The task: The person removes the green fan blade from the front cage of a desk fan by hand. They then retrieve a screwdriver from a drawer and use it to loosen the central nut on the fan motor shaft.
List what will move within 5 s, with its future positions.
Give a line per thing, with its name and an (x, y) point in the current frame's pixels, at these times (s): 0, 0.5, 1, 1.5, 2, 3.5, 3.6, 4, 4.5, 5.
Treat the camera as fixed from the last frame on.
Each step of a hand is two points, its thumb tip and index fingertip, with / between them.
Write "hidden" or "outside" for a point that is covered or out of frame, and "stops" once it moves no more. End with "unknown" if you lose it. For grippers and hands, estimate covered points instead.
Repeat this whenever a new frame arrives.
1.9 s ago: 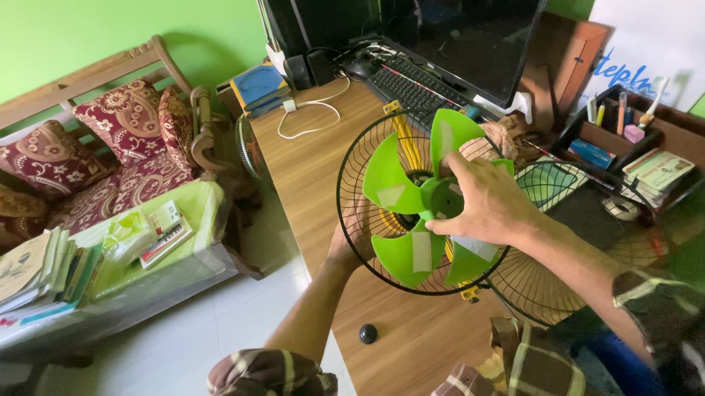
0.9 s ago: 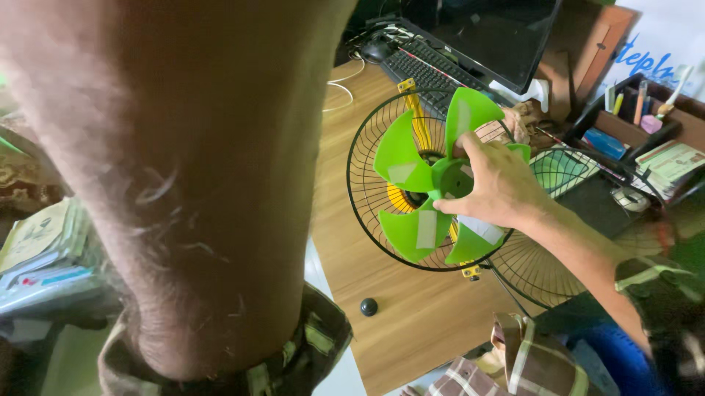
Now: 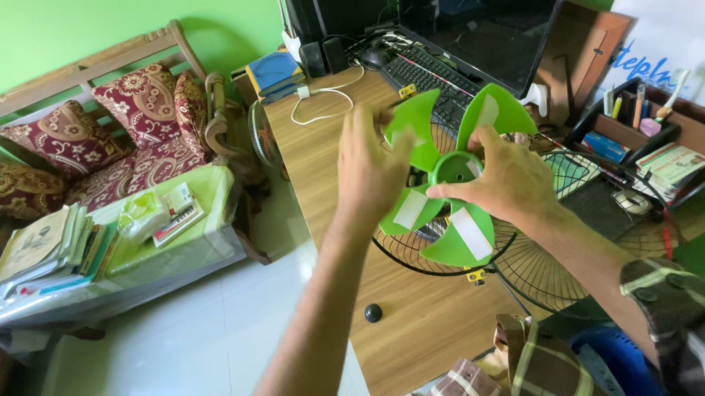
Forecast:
green fan blade: (456, 176) (440, 190) (433, 225) (422, 238) (421, 254) (417, 299) (413, 299) (406, 296) (392, 300) (370, 257)
yellow desk fan with black wire cage: (426, 179) (426, 179) (426, 179) (426, 179) (426, 179) (426, 169) (423, 168) (420, 160) stops
left hand: (408, 128)/(386, 114) (376, 198)/(361, 189) (361, 229)/(370, 228) (350, 240)/(364, 237) (338, 262)/(351, 258) (328, 319)/(338, 318) (325, 319)/(335, 317) (325, 313)/(334, 314) (322, 323)/(333, 326) (326, 289)/(329, 291)
right hand: (432, 198)/(475, 150) (448, 178)/(489, 172) (488, 201)/(498, 206) (489, 216)/(498, 220) (511, 224)/(520, 223) (476, 227)/(466, 236) (474, 225)/(464, 235) (470, 212)/(462, 223) stops

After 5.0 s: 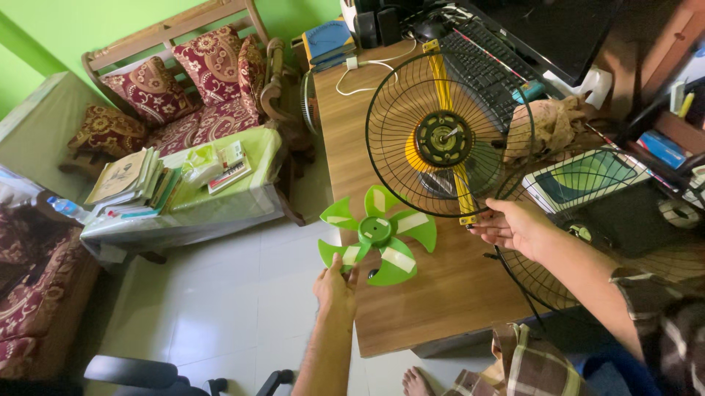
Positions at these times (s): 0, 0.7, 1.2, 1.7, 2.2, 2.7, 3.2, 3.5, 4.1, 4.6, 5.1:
left hand: (335, 256)/(338, 258) (347, 255)/(357, 279) (393, 220)/(391, 233) (427, 204)/(433, 193) (425, 204)/(427, 194) (463, 216)/(467, 221) (464, 215)/(468, 222) (462, 213)/(465, 217) (458, 215)/(464, 222) (403, 208)/(419, 218) (359, 169)/(382, 171)
right hand: (490, 202)/(483, 215) (480, 225)/(473, 233) (477, 235)/(457, 236) (475, 237)/(465, 241) (469, 233)/(460, 243) (469, 223)/(464, 239) (465, 221)/(454, 239) (462, 218)/(452, 233) (465, 225)/(458, 248) (478, 213)/(491, 226) (496, 173)/(501, 195)

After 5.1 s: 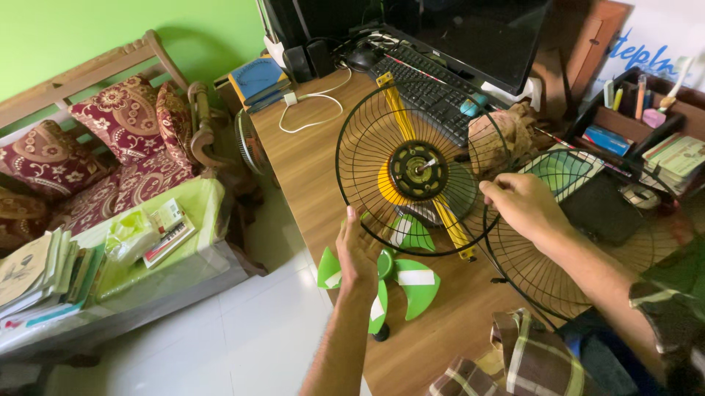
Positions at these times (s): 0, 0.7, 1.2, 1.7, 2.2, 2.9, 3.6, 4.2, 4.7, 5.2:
yellow desk fan with black wire cage: (416, 171) (418, 165) (420, 164) (421, 164) (426, 165) (421, 166) (424, 169) (422, 187) stops
left hand: (349, 209)/(367, 205) (366, 193)/(359, 184) (369, 197)/(356, 184) (370, 199)/(356, 185) (379, 200)/(365, 184) (371, 212)/(358, 185) (365, 213)/(368, 207) (335, 264)/(347, 260) (288, 323)/(303, 316) (254, 331)/(269, 329)
right hand: (484, 186)/(492, 206) (430, 152)/(449, 137) (414, 158)/(431, 148) (419, 174)/(429, 159) (411, 196)/(424, 137) (444, 175)/(431, 145) (459, 187)/(460, 182) (422, 265)/(424, 259) (350, 331)/(354, 325) (305, 370)/(312, 361)

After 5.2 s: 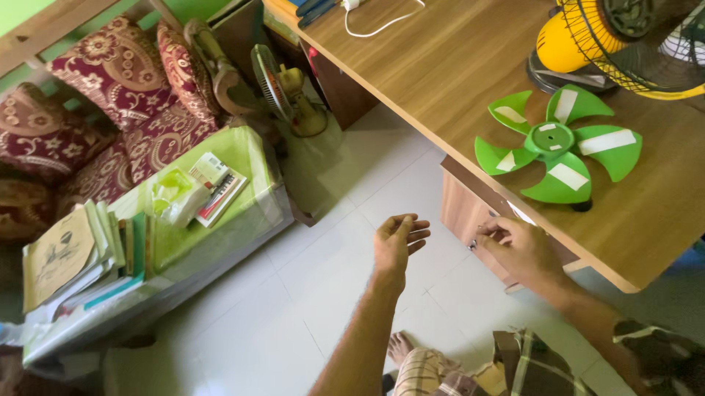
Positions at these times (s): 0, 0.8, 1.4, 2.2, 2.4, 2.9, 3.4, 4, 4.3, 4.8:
wooden drawer: (474, 249) (466, 236) (481, 217) (461, 240) (453, 238) (454, 250) stops
teal and silver calculator: hidden hidden hidden (457, 214) (457, 214) (457, 214) (452, 219) (435, 233) (430, 239) (441, 244)
black calculator: hidden hidden hidden (492, 243) (492, 243) (492, 243) (489, 248) (481, 250) (466, 269) (469, 279)
left hand: (405, 219)/(414, 218) (456, 234)/(456, 235) (483, 218)/(478, 212) (429, 264)/(421, 263) (422, 265)/(416, 264) (440, 240)/(435, 249) (449, 223)/(442, 231) (427, 235)/(426, 238) (422, 242)/(421, 244) (434, 249)/(417, 239)
right hand: (480, 240)/(481, 233) (473, 259)/(487, 249) (482, 273)/(492, 265) (468, 291)/(477, 281) (465, 309)/(467, 297) (480, 270)/(485, 280) (487, 263)/(486, 267) (485, 265)/(484, 273) (460, 282)/(457, 291) (489, 249)/(490, 244)

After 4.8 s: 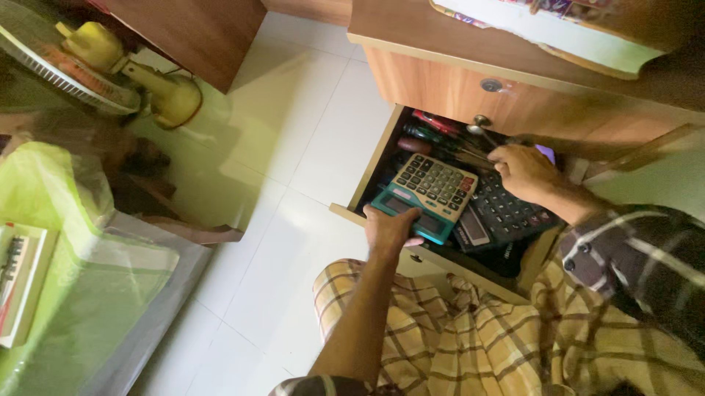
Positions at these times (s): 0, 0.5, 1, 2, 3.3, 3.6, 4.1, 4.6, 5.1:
teal and silver calculator: (425, 198) (418, 196) (411, 197) (445, 182) (445, 182) (445, 182) (445, 182) hidden hidden
screwdriver with dark green handle: (435, 137) (435, 137) (447, 165) hidden hidden hidden hidden hidden hidden
left hand: (419, 209)/(385, 206) (398, 207)/(372, 185) (394, 210)/(370, 191) (490, 164)/(517, 116) unknown
right hand: (496, 164)/(493, 156) (491, 172)/(494, 175) (483, 182)/(479, 186) (556, 98)/(539, 133) unknown

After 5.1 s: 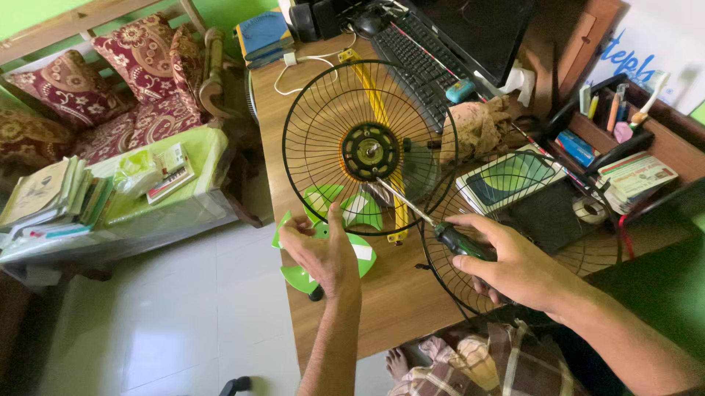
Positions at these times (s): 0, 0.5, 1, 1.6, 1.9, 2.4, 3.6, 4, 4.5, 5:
screwdriver with dark green handle: (437, 228) (432, 213) (429, 216) (425, 217) (424, 217) (421, 216) (418, 214) (423, 225) stops
left hand: (337, 206)/(305, 214) (311, 176)/(313, 180) (325, 177)/(333, 170) (332, 185)/(334, 174) (334, 187)/(333, 175) (334, 189)/(333, 177) (396, 204)/(428, 217) (414, 213)/(426, 226) stops
right hand: (449, 260)/(445, 227) (438, 245)/(439, 212) (435, 247)/(440, 214) (429, 251)/(435, 215) (427, 249)/(434, 213) (427, 246)/(432, 207) (427, 216)/(421, 226) (471, 42)/(484, 20) unknown

